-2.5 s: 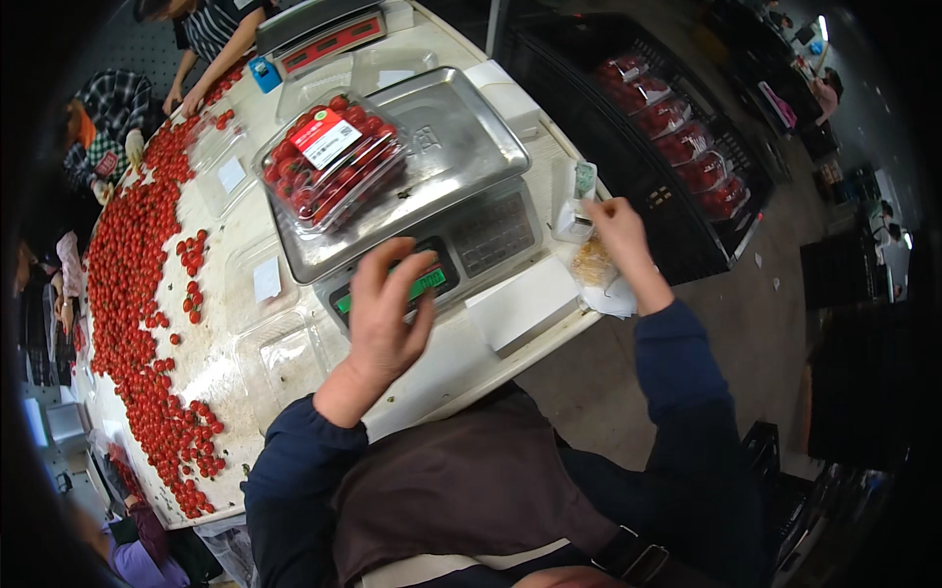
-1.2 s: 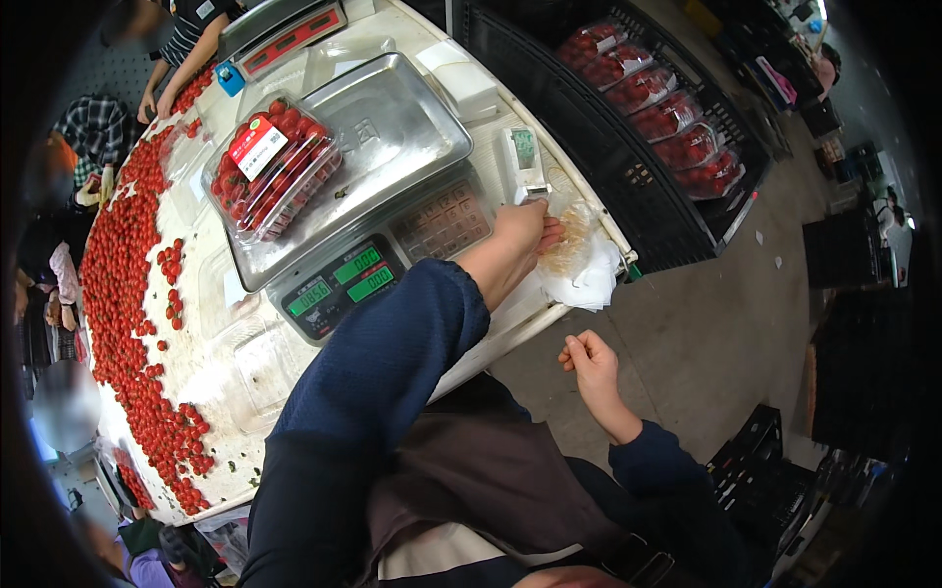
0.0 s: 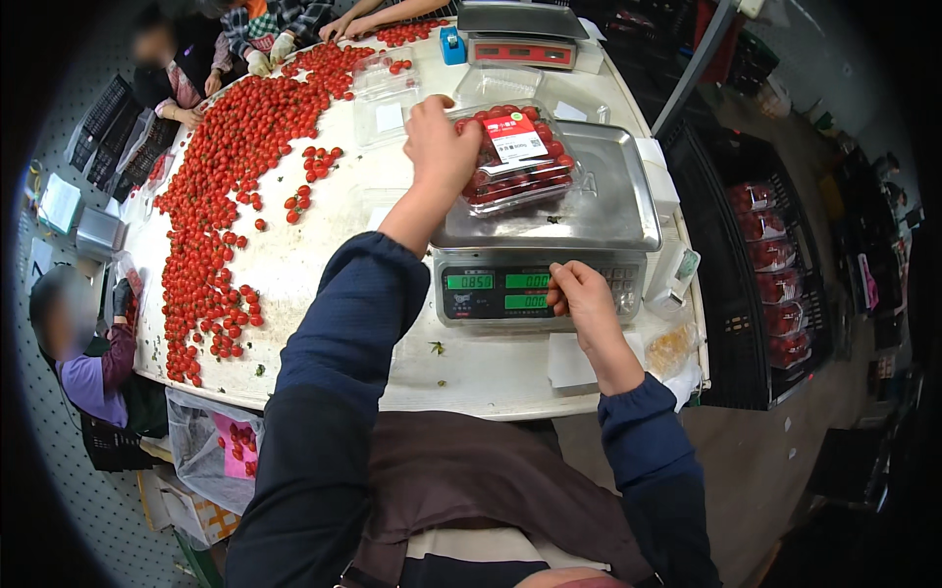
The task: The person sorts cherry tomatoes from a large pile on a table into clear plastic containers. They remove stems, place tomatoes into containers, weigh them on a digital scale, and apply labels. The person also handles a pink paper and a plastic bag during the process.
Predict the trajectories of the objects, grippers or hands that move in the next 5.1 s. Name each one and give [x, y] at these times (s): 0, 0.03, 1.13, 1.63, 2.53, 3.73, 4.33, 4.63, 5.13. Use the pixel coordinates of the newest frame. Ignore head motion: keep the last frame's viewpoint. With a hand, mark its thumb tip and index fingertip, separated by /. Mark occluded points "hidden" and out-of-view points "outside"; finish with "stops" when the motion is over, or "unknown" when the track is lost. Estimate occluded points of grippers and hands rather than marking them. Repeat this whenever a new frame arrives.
labeled clear plastic box of cherry tomatoes: [511, 156] [510, 156] [537, 141] [583, 191] [817, 210] [736, 197] hidden hidden hidden
left hand: [479, 127]/[460, 109] [474, 128]/[453, 106] [536, 127]/[513, 129] [594, 344]/[602, 315] [616, 407]/[649, 384] [614, 406]/[643, 386] [614, 406]/[647, 381] [624, 407]/[647, 387] [352, 344]/[352, 327]
right hand: [552, 264]/[550, 288] [552, 265]/[550, 289] [596, 162]/[587, 178] [633, 178]/[615, 174] [838, 206]/[834, 207] [733, 168]/[740, 159] [739, 126]/[733, 117] [695, 259]/[685, 237] [590, 371]/[589, 356]

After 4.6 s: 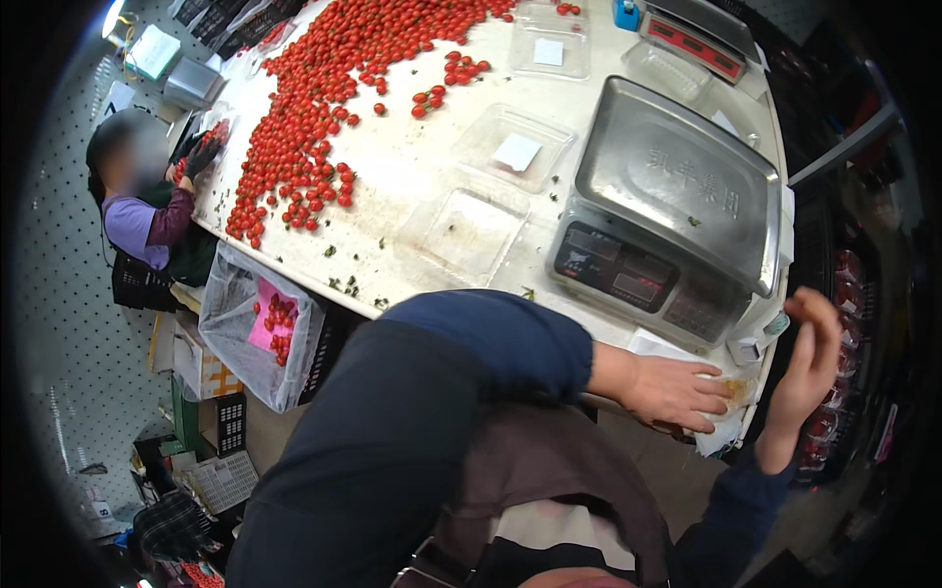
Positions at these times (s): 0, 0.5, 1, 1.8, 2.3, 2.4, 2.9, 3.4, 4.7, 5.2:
small cluster of cherry tomatoes: [452, 78] [452, 78] [452, 78] [452, 78] [445, 81] [465, 83] [353, 141] [358, 177] [350, 169] [350, 169]
bunch of loose cherry tomatoes: hidden hidden hidden [254, 163] [271, 161] [275, 157] [301, 165] [298, 212] stops
left hand: [676, 431]/[704, 422] [445, 261]/[453, 244] [418, 277]/[409, 236] [325, 186]/[313, 168] [279, 142]/[268, 138] [283, 141]/[272, 137] [313, 158]/[304, 144] [287, 219]/[278, 200] [277, 247]/[267, 228] [279, 239]/[266, 222]
right hand: [804, 326]/[805, 302] [658, 380]/[664, 366] [593, 353]/[590, 341] [395, 285]/[379, 275] [444, 74]/[452, 54] [458, 65]/[471, 44] [337, 146]/[343, 122] [351, 155]/[347, 137] [407, 15]/[402, 8] [348, 56]/[353, 62]

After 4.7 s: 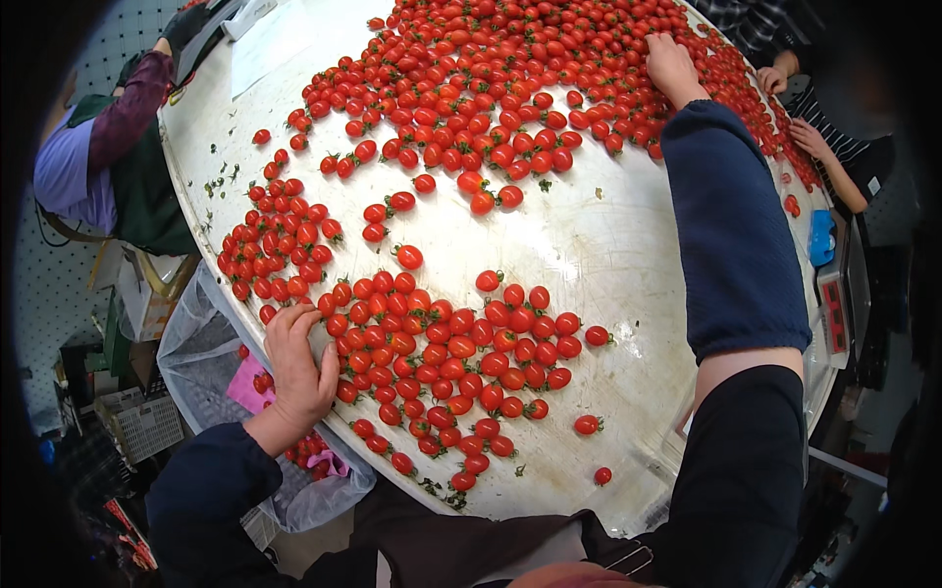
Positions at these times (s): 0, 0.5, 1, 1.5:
right hand: [651, 53]/[649, 37] [582, 68]/[582, 86] [573, 44]/[572, 30] [550, 41]/[555, 39]

